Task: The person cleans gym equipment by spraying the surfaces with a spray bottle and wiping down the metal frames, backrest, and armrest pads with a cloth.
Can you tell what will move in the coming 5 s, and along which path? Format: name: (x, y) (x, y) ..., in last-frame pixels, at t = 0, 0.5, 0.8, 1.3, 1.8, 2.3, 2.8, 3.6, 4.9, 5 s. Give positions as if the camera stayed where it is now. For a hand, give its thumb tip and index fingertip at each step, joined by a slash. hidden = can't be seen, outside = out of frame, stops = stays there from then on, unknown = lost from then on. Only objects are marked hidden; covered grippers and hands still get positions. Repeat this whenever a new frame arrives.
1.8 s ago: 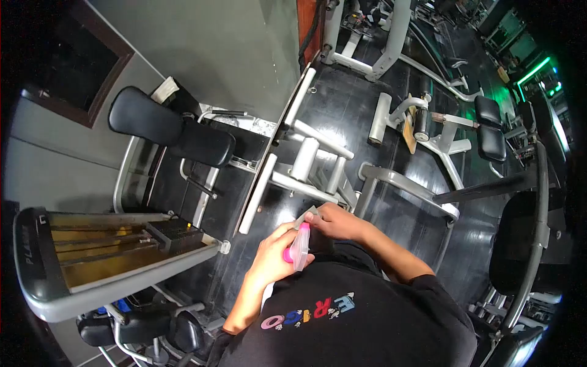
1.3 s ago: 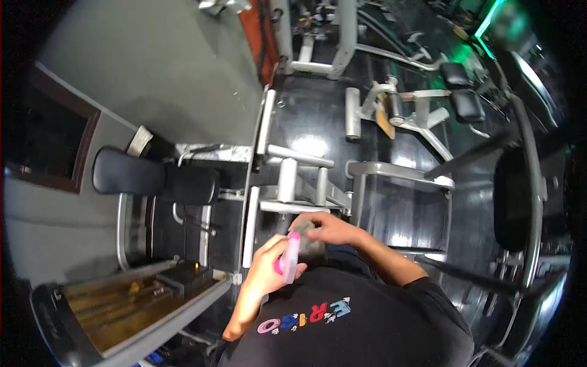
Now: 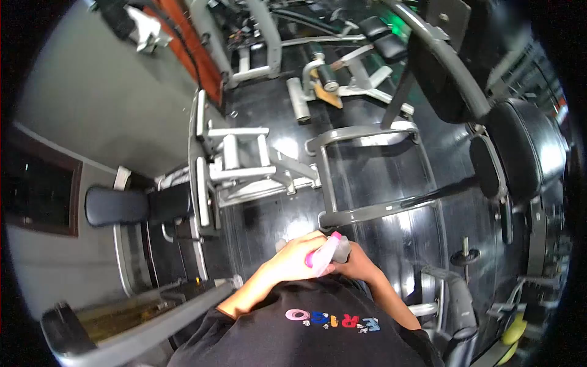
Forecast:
clear spray bottle with pink and white nozzle: (321, 255) (314, 257) (351, 261) (396, 258) (458, 251) (483, 237) (507, 216) (514, 190) (520, 173) (522, 172)
gray cleaning cloth: (341, 250) (358, 249) (390, 266) (428, 245) (471, 235) (476, 243) (496, 217) (509, 178) (516, 148) (515, 148)
left hand: (330, 268)/(329, 250) (328, 269)/(322, 253) (357, 278)/(358, 260) (399, 276)/(401, 260) (461, 265)/(460, 251) (484, 248)/(484, 236) (509, 227)/(508, 218) (516, 201)/(516, 192) (522, 177)/(520, 165) (524, 177)/(522, 165)
right hand: (329, 265)/(327, 249) (351, 262)/(348, 249) (381, 270)/(377, 263) (419, 254)/(422, 240) (468, 242)/(466, 235) (472, 244)/(471, 240) (494, 217)/(490, 217) (508, 183)/(504, 178) (521, 160)/(512, 153) (519, 160)/(510, 150)

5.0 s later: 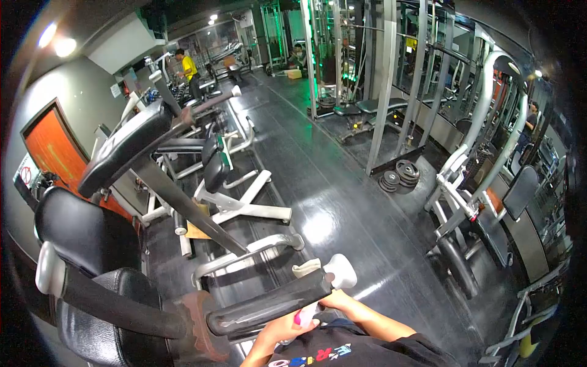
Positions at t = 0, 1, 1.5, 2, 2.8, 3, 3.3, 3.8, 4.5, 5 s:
clear spray bottle with pink and white nozzle: (305, 317) (357, 250) (299, 283) (316, 196) (325, 213) (302, 208) (278, 197) (164, 226) (65, 224) (62, 216)
gray cleaning cloth: (306, 269) (348, 224) (324, 218) (326, 158) (311, 171) (306, 169) (296, 173) (262, 191) (187, 217) (158, 215)
left hand: (316, 323)/(314, 300) (374, 250)/(361, 238) (312, 275)/(302, 275) (324, 188)/(316, 195) (314, 210)/(309, 215) (292, 206)/(282, 212) (278, 196)/(257, 202) (149, 221)/(142, 229) (42, 202)/(52, 213) (45, 192)/(55, 205)
right hand: (305, 294)/(304, 273) (350, 236)/(342, 227) (320, 229)/(318, 227) (324, 165)/(324, 163) (314, 175)/(313, 178) (310, 174)/(308, 176) (301, 179)/(297, 180) (265, 198)/(262, 198) (192, 221)/(189, 221) (162, 219)/(164, 219)

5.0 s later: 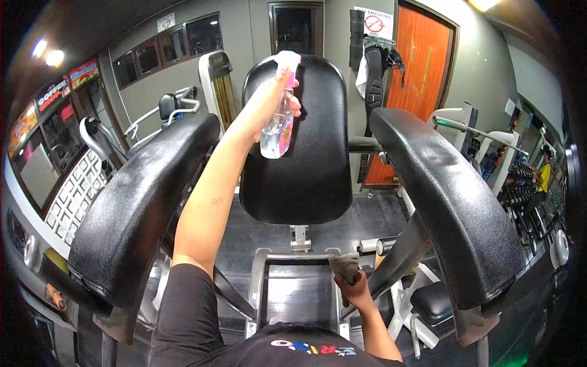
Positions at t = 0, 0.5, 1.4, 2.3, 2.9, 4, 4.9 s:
clear spray bottle with pink and white nozzle: (280, 112) (260, 127) (251, 166) (262, 187) stops
gray cleaning cloth: (345, 267) (349, 265) (360, 231) (323, 122) (337, 84) (293, 58) (286, 55)
left hand: (285, 65)/(297, 88) (236, 86)/(268, 96) (220, 141)/(255, 137) (249, 175)/(276, 173) (251, 185)/(278, 176) (247, 189)/(278, 180) (247, 188)/(278, 179)
right hand: (336, 275)/(339, 276) (336, 272)/(341, 266) (349, 241)/(351, 234) (328, 137)/(324, 113) (339, 97)/(343, 86) (288, 70)/(300, 56) (286, 65)/(292, 56)

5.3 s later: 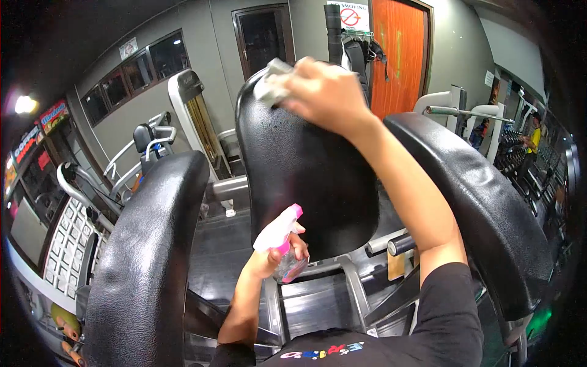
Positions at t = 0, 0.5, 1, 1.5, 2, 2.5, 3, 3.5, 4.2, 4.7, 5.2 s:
clear spray bottle with pink and white nozzle: (285, 248) (282, 246) (280, 247) (281, 248) (288, 246) (322, 235) (330, 241) (325, 248) (310, 274) (283, 255) (281, 257)
gray cleaning cloth: (273, 83) (290, 55) (259, 54) (292, 55) (387, 246) (409, 278) (405, 279) (402, 287) (401, 292) (340, 248) (359, 171)
left hand: (272, 254)/(301, 228) (271, 255)/(303, 226) (268, 252)/(303, 226) (264, 251)/(300, 228) (271, 246)/(299, 223) (305, 219)/(324, 201) (322, 223)/(330, 211) (311, 239)/(320, 215) (288, 276)/(299, 241) (256, 247)/(280, 226) (263, 255)/(285, 231)
right hand: (281, 100)/(278, 83) (290, 76)/(293, 58) (266, 67)/(269, 51) (296, 72)/(299, 57) (382, 254)/(386, 246) (407, 281)/(408, 272) (405, 282)/(402, 272) (401, 291)/(399, 283) (406, 296)/(400, 289) (350, 254)/(343, 246) (361, 185)/(364, 166)

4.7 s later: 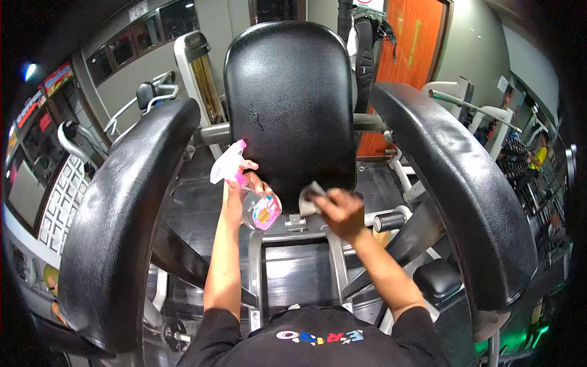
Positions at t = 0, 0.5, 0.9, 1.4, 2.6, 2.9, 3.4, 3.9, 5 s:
clear spray bottle with pink and white nozzle: (252, 193) (250, 194) (251, 196) (250, 196) (244, 197) (249, 199) (239, 203) (226, 204) (232, 241)
gray cleaning cloth: (312, 198) (334, 121) (316, 134) (291, 151) (328, 31) (255, 123) (238, 132) (220, 126) (237, 98)
left hand: (226, 180)/(255, 167) (232, 188)/(258, 173) (231, 189)/(258, 173) (231, 192)/(258, 174) (233, 194)/(260, 175) (242, 198)/(261, 167) (230, 199)/(253, 180) (214, 205)/(238, 183) (215, 239)/(238, 225)
right hand: (321, 206)/(314, 195) (336, 136)/(338, 116) (321, 142)/(317, 131) (304, 155)/(301, 149) (328, 44)/(330, 30) (263, 132)/(257, 123) (250, 134)/(250, 133) (234, 126)/(237, 124) (252, 108)/(253, 100)

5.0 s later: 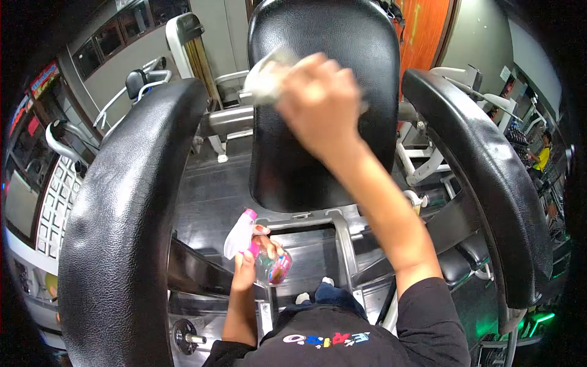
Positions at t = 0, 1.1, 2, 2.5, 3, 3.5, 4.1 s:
clear spray bottle with pink and white nozzle: (261, 252) (277, 269) (297, 254) (285, 261) (289, 230) (293, 220) (318, 206)
gray cleaning cloth: (269, 77) (383, 208) (377, 180) (382, 190) (395, 174) (377, 194) (398, 115)
left hand: (244, 254)/(264, 230) (264, 265)/(280, 249) (301, 258)/(294, 229) (287, 265)/(281, 238) (287, 234)/(288, 207) (299, 223)/(295, 200) (327, 211)/(322, 193)
right hand: (289, 91)/(292, 80) (379, 212)/(384, 203) (370, 185)/(380, 172) (371, 188)/(382, 178) (390, 174)/(400, 164) (379, 184)/(371, 182) (394, 122)/(389, 117)

